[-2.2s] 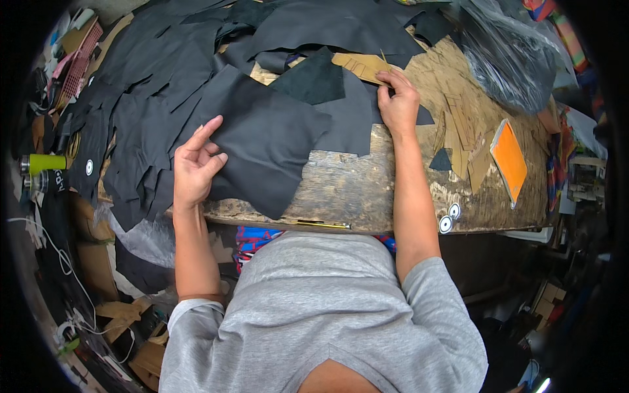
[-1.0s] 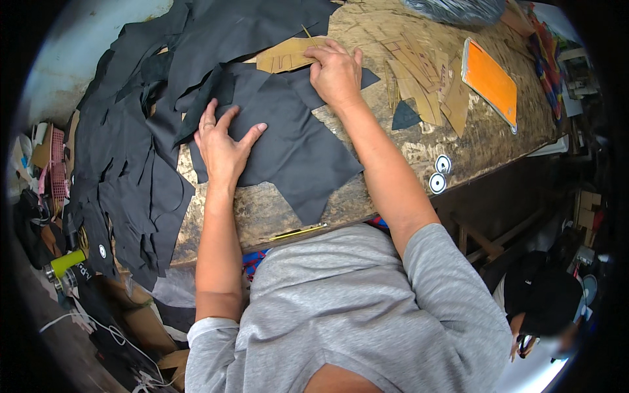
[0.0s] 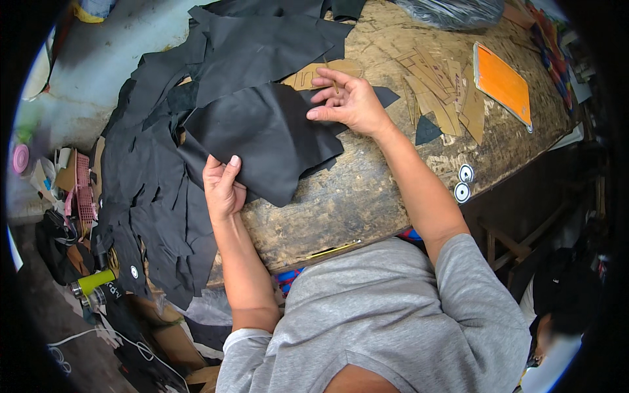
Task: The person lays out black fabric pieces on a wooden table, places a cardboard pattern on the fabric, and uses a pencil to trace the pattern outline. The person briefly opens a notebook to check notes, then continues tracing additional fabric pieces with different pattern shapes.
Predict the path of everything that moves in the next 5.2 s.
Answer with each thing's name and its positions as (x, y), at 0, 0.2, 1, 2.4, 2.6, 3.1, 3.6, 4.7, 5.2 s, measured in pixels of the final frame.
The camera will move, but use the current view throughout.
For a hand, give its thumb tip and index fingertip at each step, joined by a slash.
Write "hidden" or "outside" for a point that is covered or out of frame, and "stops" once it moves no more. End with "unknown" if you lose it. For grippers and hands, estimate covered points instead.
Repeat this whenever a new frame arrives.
angular black fabric piece: (258, 136) (251, 139) (227, 129) (243, 109) stops
long black fabric piece: (172, 192) (172, 192) (172, 192) (177, 231) (187, 233) (260, 195) (295, 194) (286, 145) (343, 179)
thin yellow pencil: (331, 77) (323, 85) (257, 138) (190, 175) (215, 155) (377, 126) (335, 137) (447, 140) (413, 72)
left hand: (234, 158)/(229, 137) (223, 157)/(220, 137) (213, 143)/(203, 136) (166, 236)/(158, 234) (246, 249)/(240, 249) (237, 247)/(224, 227) (361, 209)/(345, 169) (204, 146)/(200, 119) (296, 219)/(243, 193)
right hand: (308, 117)/(315, 73) (302, 127)/(310, 81) (283, 200)/(259, 153) (201, 197)/(203, 194) (236, 187)/(239, 186) (379, 151)/(384, 149) (337, 180)/(329, 149) (405, 145)/(406, 129) (401, 85)/(397, 60)

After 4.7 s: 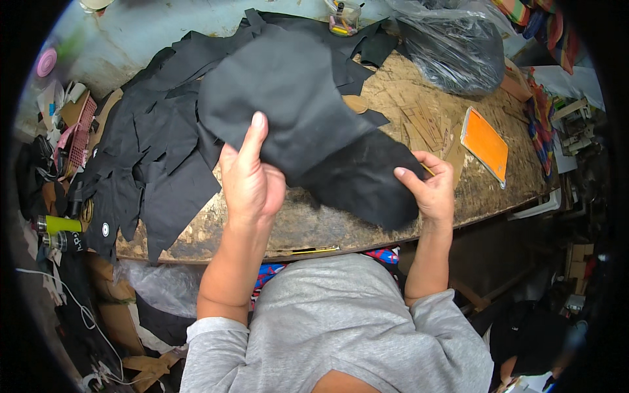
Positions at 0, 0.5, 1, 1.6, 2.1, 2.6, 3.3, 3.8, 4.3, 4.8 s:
long black fabric piece: (314, 138) (342, 183) (335, 185) stops
rounded cardboard pattern: (354, 103) (354, 103) (347, 105) (371, 121) (302, 186) (298, 186) (279, 189) stops
thin yellow pencil: (429, 170) (413, 118) (364, 86) hidden hidden (372, 148) (284, 180) (272, 160) (298, 150) (322, 155)
left hand: (254, 115)/(254, 97) (286, 216)/(247, 180) (265, 137)/(239, 126) (321, 221)/(319, 213) (338, 230)/(318, 190) (343, 226)/(320, 187) (338, 220)/(326, 191) (342, 220)/(326, 190) (342, 219)/(321, 186) (339, 216)/(327, 186)
right hand: (395, 168)/(399, 157) (401, 125)/(402, 106) (348, 106)/(359, 97) (417, 140)/(425, 134) (358, 162)/(369, 127) (373, 140)/(371, 140) (275, 199)/(275, 196) (267, 170)/(270, 170) (289, 158)/(290, 154) (313, 160)/(312, 157)

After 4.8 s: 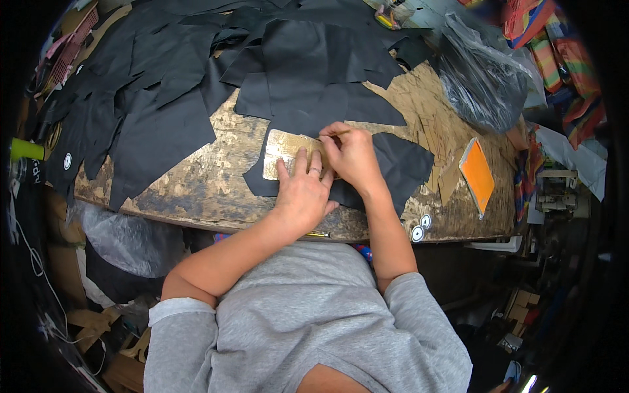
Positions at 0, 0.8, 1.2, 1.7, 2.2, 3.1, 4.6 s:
rounded cardboard pattern: (300, 154) (300, 154) (300, 154) (300, 154) (300, 154) (300, 154) (351, 143)
thin yellow pencil: (337, 135) (287, 180) (294, 183) (354, 170) (358, 162) (282, 127) (330, 92)
left hand: (333, 202)/(329, 167) (355, 142)/(325, 161) (355, 142)/(327, 162) (347, 152)/(327, 166) (335, 194)/(326, 165) (332, 206)/(322, 175) (306, 167)/(313, 130)
right hand: (327, 137)/(325, 134) (283, 182)/(282, 178) (281, 184)/(281, 181) (343, 175)/(342, 172) (351, 169)/(353, 168) (283, 135)/(287, 130) (325, 83)/(318, 87)

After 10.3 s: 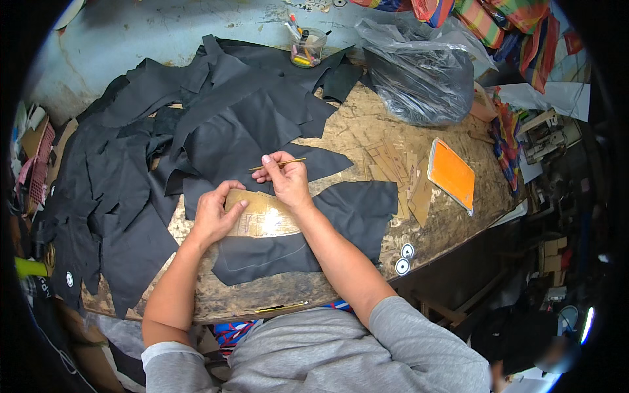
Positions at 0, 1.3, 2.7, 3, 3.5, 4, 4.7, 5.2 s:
rounded cardboard pattern: (262, 214) (261, 219) (258, 221) (250, 218) (263, 213) stops
thin yellow pencil: (278, 164) (276, 169) (270, 167) (277, 192) stops
left hand: (245, 202)/(241, 189) (243, 205)/(239, 192) (238, 204)/(235, 192) (224, 204)/(222, 189) (400, 227)/(404, 191) (411, 244)/(416, 207) unknown
right hand: (264, 156)/(261, 163) (259, 164)/(259, 166) (251, 177)/(273, 149) (422, 143)/(423, 140) (464, 113)/(464, 112) (460, 102)/(459, 104) (457, 108)/(460, 111) (489, 110)/(492, 116)

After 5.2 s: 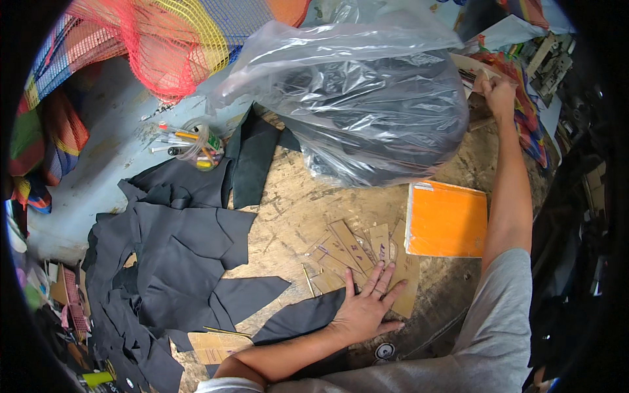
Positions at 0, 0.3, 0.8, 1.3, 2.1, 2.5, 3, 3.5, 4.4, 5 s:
shallow cardboard box: (479, 84) (489, 94) (511, 178) (455, 311) (455, 266) (452, 262) (448, 232) stops
red notebook: hidden (484, 88) (510, 171) (464, 301) (491, 277) (483, 274) (217, 279) (122, 309) (135, 315) (127, 325)
left hand: (399, 324)/(403, 280) (399, 322)/(402, 278) (399, 319)/(401, 270) (350, 264)/(363, 236) (458, 277)/(466, 269) (399, 281)/(403, 273) (208, 305)/(191, 287) (121, 319)/(125, 300) (96, 326)/(106, 296) (95, 329)/(98, 306)
right hand: (483, 80)/(490, 85) (514, 108)/(517, 108) (541, 210)/(540, 212) (417, 359)/(419, 360) (470, 303)/(455, 291) (469, 295)/(470, 280) (239, 353)/(224, 314) (168, 365)/(139, 313) (205, 324)/(181, 276) (184, 326)/(165, 287)

